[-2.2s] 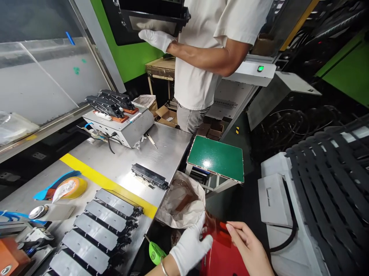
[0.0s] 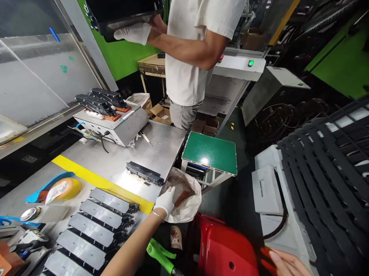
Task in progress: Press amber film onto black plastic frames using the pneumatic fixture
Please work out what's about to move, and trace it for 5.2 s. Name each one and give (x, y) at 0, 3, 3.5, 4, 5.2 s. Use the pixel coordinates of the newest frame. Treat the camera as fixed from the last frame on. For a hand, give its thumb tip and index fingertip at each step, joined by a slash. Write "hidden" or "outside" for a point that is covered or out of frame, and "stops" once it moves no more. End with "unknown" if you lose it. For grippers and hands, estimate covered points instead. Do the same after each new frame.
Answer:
amber film sheet: hidden hidden (214, 240) (205, 252) hidden

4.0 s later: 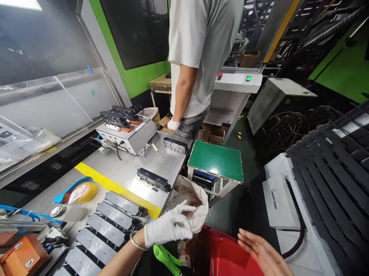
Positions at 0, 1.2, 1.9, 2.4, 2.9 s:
amber film sheet: (209, 248) hidden outside outside outside
right hand: (256, 242)/(241, 235) (156, 213)/(158, 209) (13, 272)/(40, 256) outside unknown

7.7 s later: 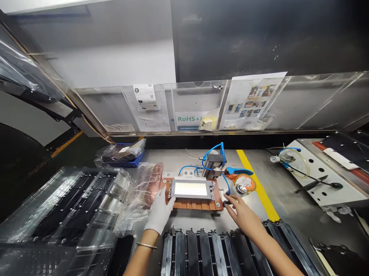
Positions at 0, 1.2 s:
black plastic frame: (191, 189) (196, 251)
left hand: (173, 197)/(167, 186) (162, 240)/(158, 221)
right hand: (226, 204)/(222, 197) (229, 266)/(217, 249)

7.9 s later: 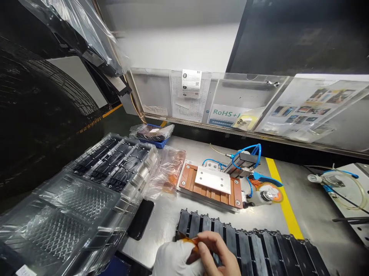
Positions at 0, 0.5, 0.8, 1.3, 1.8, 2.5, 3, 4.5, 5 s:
amber film sheet: (191, 242) (225, 239) (263, 229) (233, 228) (213, 233) (213, 191) (214, 181) (213, 178) (213, 178)
stack of amber film sheets: (186, 244) (168, 244) (160, 244) (165, 237) (166, 220) stops
black plastic frame: hidden hidden hidden hidden hidden hidden hidden outside (322, 250)

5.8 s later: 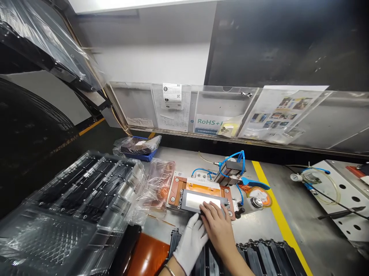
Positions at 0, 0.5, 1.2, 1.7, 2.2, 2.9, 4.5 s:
black plastic frame: (202, 202) (200, 191) (203, 191) (203, 220) (201, 252) (197, 252) (184, 266)
left hand: (196, 215)/(202, 208) (201, 214)/(204, 203) (183, 191)/(179, 183) (184, 210)/(180, 208) unknown
right hand: (204, 214)/(200, 206) (208, 202)/(206, 191) (235, 210)/(233, 205) (232, 231)/(226, 226) (235, 272)/(222, 250) (224, 273)/(216, 255) (209, 273)/(200, 261)

